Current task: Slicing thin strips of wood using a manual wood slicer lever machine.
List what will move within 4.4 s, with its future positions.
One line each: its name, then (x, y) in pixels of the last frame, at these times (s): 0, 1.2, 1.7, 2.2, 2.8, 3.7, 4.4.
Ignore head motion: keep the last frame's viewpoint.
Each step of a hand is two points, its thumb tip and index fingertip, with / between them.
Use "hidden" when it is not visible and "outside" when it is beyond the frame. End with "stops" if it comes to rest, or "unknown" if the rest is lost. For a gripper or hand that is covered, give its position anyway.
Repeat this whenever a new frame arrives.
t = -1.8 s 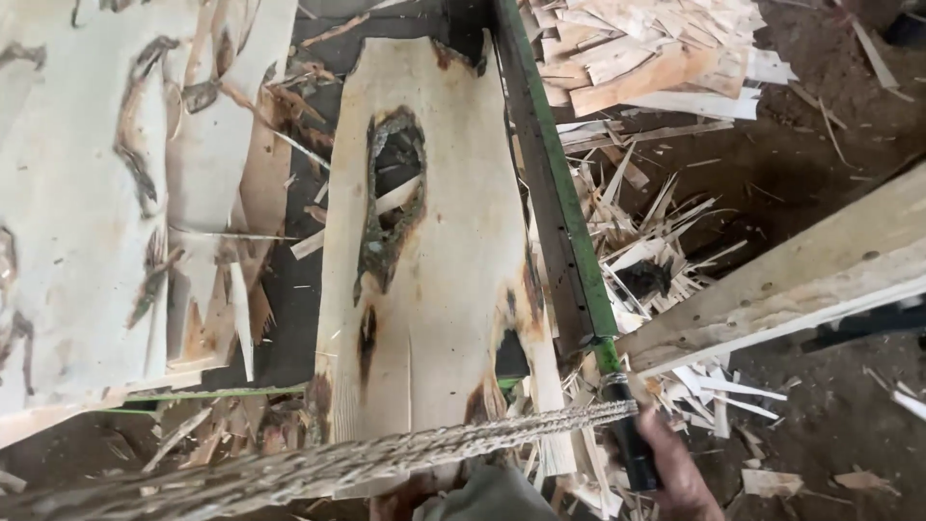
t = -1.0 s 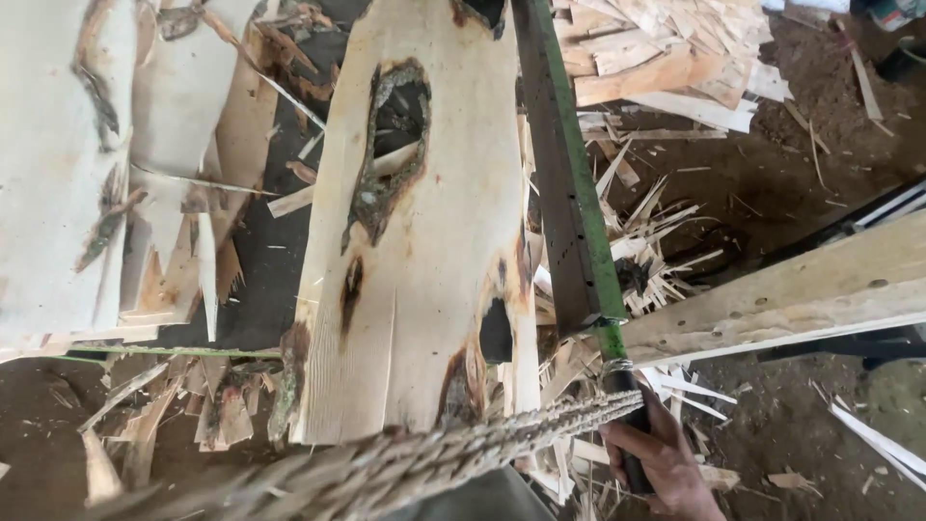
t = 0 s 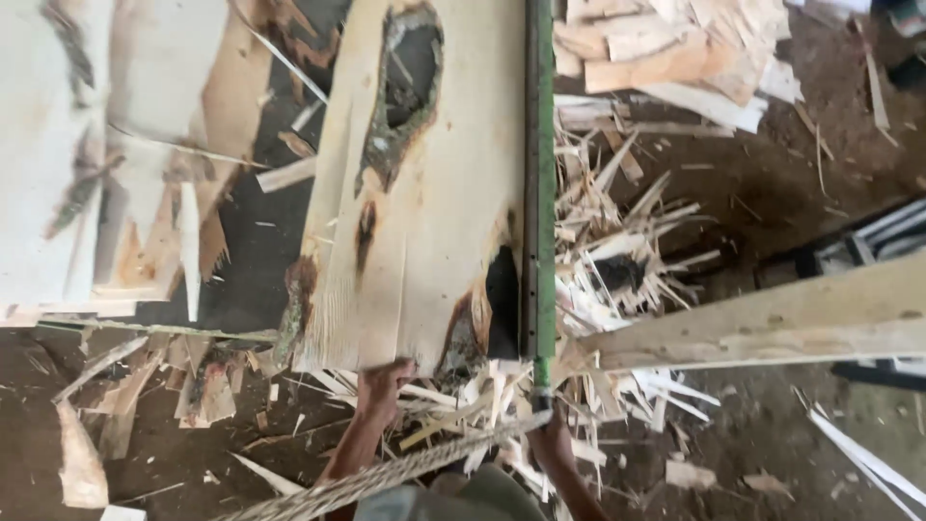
wood veneer sheet with a dark knot hole: (431, 159) (440, 210) (467, 196) (461, 183) (453, 173) (466, 170) (459, 170)
green slicer blade lever with black handle: (541, 181) (608, 214) (609, 220) (610, 225) (624, 230) (579, 211) (592, 193)
left hand: (408, 359)/(409, 357) (397, 457)/(397, 463) (429, 403)/(432, 405) (413, 369)/(407, 361) (407, 363)/(405, 361) (441, 374)/(440, 371) (398, 365)/(406, 366)
right hand: (529, 419)/(544, 397) (602, 439)/(599, 428) (608, 445)/(606, 429) (578, 449)/(582, 411) (584, 449)/(586, 427) (576, 452)/(590, 413) (586, 439)/(588, 410)

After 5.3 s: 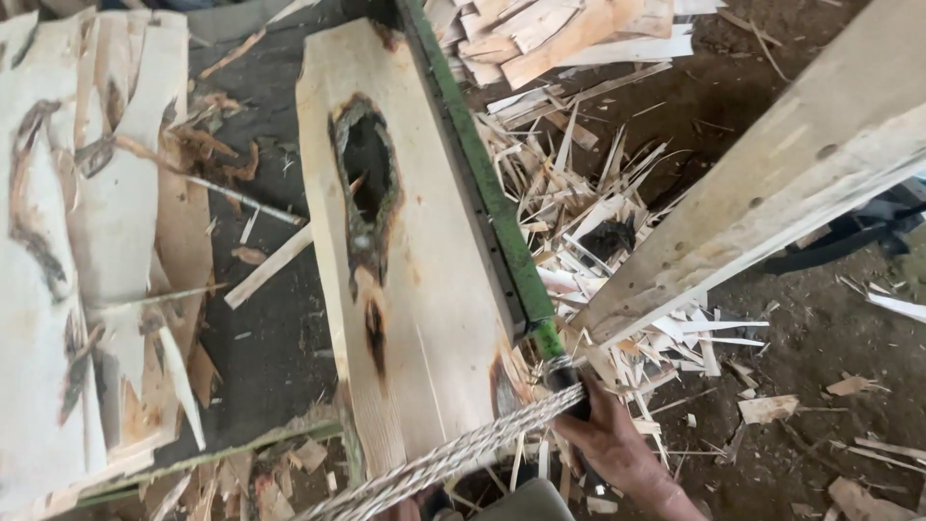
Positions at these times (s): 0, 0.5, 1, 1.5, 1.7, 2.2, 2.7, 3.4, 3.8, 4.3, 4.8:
wood veneer sheet with a dark knot hole: (393, 234) (401, 245) (384, 238) (374, 244) (370, 246) (387, 248) (373, 257) (415, 245) (402, 270) (404, 265) (421, 260)
right hand: (554, 418)/(556, 385) (538, 422)/(543, 383) (536, 426)/(542, 392) (547, 431)/(559, 389) (545, 436)/(554, 386) (534, 443)/(554, 384) (527, 443)/(547, 381) (570, 412)/(579, 375) (555, 416)/(562, 374) (562, 410)/(569, 380) (553, 409)/(560, 379)

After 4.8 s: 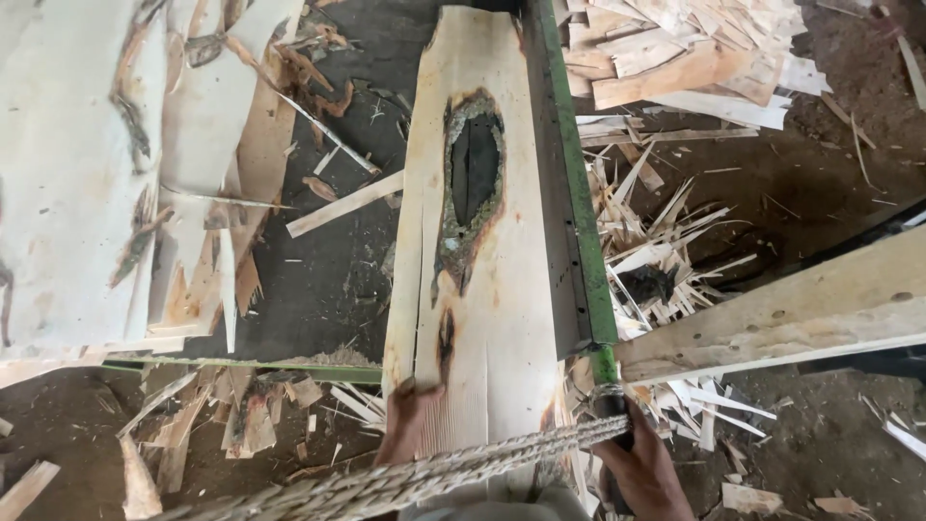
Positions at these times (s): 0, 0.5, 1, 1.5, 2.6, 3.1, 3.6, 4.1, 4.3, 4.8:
wood veneer sheet with a dark knot hole: (475, 249) (470, 251) (464, 256) (477, 250) (441, 245) (444, 242) (443, 239) (442, 234) (444, 228) (477, 219)
green slicer blade lever with black handle: (579, 217) (568, 223) (580, 218) (588, 239) (601, 232) (594, 243) (602, 239) (597, 244) (596, 238) (565, 224)
left hand: (429, 397)/(412, 397) (440, 412)/(431, 415) (417, 420)/(411, 415) (432, 386)/(416, 400) (394, 381)/(368, 372) (399, 368)/(385, 361) (407, 363)/(380, 353) (404, 350)/(382, 341) (409, 345)/(385, 338) (433, 356)/(429, 358)
right hand: (592, 431)/(601, 405) (589, 445)/(600, 411) (604, 450)/(637, 405) (601, 460)/(618, 413) (591, 463)/(616, 401) (576, 462)/(608, 408) (592, 464)/(622, 410) (588, 464)/(622, 410) (588, 462)/(619, 411) (567, 478)/(593, 439)

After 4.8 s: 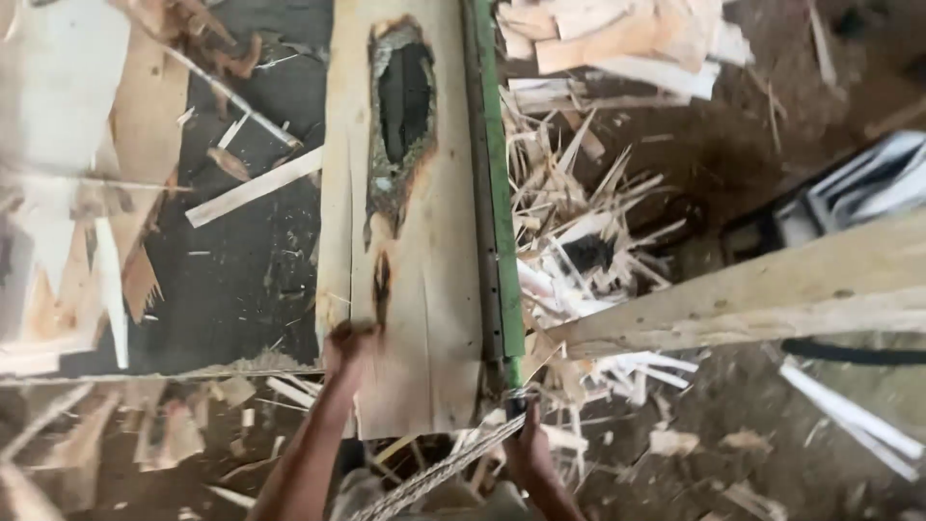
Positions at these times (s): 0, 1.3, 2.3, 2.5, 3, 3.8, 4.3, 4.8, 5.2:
wood veneer sheet with a dark knot hole: (405, 188) (428, 240) (399, 240) (394, 242) (425, 207) (402, 213) (401, 177) (402, 168) (418, 181)
green slicer blade lever with black handle: (495, 188) (520, 199) (553, 207) (537, 207) (524, 181) (474, 182) (478, 177) (478, 167) (515, 203)
left hand: (370, 332)/(366, 335) (403, 394)/(401, 386) (374, 383)/(369, 376) (381, 383)/(368, 374) (413, 358)/(407, 351) (402, 348)/(401, 344) (406, 296)/(398, 299) (414, 283)/(407, 290) (410, 298)/(397, 293)
right hand: (509, 436)/(532, 397) (538, 440)/(546, 410) (546, 453)/(564, 401) (545, 456)/(564, 390) (544, 429)/(556, 385) (517, 423)/(526, 396) (528, 421)/(541, 392) (522, 409)/(535, 390) (547, 431)/(546, 407)

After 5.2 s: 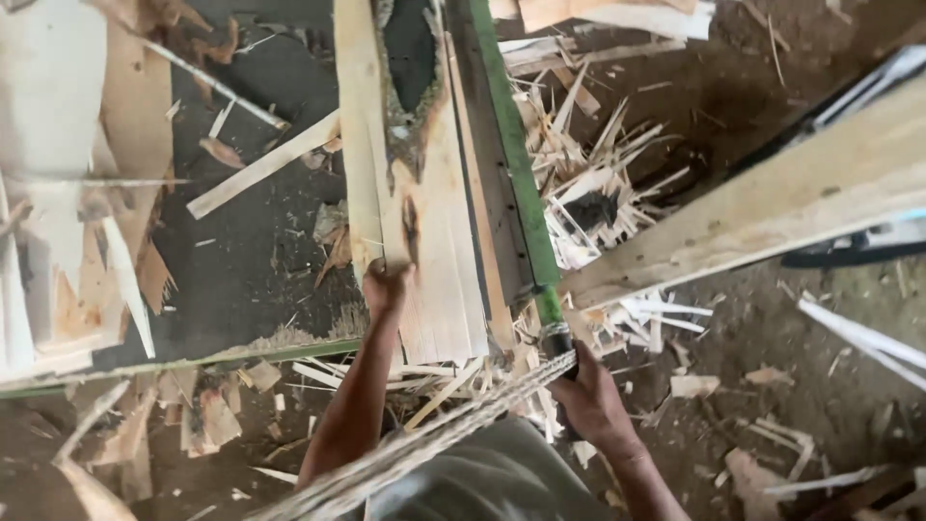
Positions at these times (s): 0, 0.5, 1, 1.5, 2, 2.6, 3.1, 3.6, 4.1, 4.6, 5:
wood veneer sheet with a dark knot hole: (408, 145) (403, 152) (410, 134) (389, 135) (389, 158) (422, 218) (414, 208) (401, 195) (412, 200) (416, 175) (410, 137)
green slicer blade lever with black handle: (509, 156) (585, 155) (558, 130) (501, 143) (463, 163) (495, 156) (570, 149) (617, 149) (580, 155) (472, 152) (459, 150)
left hand: (409, 265)/(395, 261) (450, 275)/(418, 253) (464, 270)/(427, 243) (442, 286)/(389, 261) (398, 286)/(375, 270) (428, 397)/(414, 372) (421, 384)/(406, 367) (407, 362)/(398, 349) (421, 363)/(403, 348) (428, 323)/(413, 309) (421, 266)/(407, 253)
right hand: (555, 378)/(553, 356) (552, 377)/(561, 341) (557, 369)/(561, 332) (548, 361)/(550, 329) (529, 393)/(536, 348) (548, 383)/(557, 342) (534, 389)/(550, 346) (554, 392)/(568, 329) (543, 395)/(561, 343) (529, 380)/(539, 349) (524, 377)/(534, 339)

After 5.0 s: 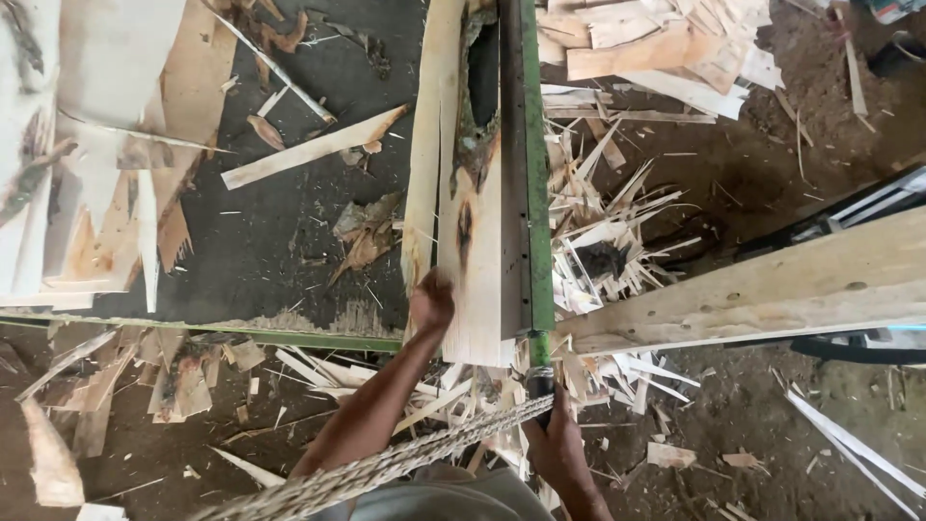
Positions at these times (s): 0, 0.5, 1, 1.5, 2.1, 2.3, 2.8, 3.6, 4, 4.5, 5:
wood veneer sheet with a dark knot hole: (463, 159) (445, 157) (459, 167) (457, 202) (449, 197) (449, 197) (444, 190) (437, 186) (463, 197) (457, 207) (456, 236)
green slicer blade lever with black handle: (530, 181) (499, 186) (552, 194) (557, 214) (557, 214) (557, 214) (557, 214) (557, 214) (557, 214) (557, 214) (549, 206)
narrow tan veneer strip: hidden hidden (503, 247) (504, 271) (484, 277) (488, 271) (496, 264) (495, 257) (504, 248) (499, 259) (502, 279)
left hand: (444, 283)/(433, 268) (440, 269)/(443, 264) (440, 290)/(427, 268) (437, 340)/(420, 317) (428, 336)/(408, 313) (437, 336)/(404, 308) (429, 330)/(410, 307) (484, 329)/(446, 280) (408, 348)/(379, 328) (419, 348)/(397, 321) (415, 362)/(396, 332)
right hand: (531, 416)/(546, 380) (505, 395)/(516, 370) (536, 414)/(553, 391) (558, 417)/(563, 392) (496, 424)/(504, 421) (510, 433)/(519, 427) (508, 410)/(508, 388) (468, 411)/(467, 389) (493, 444)/(486, 432) (552, 450)/(535, 402) (533, 447)/(544, 426)

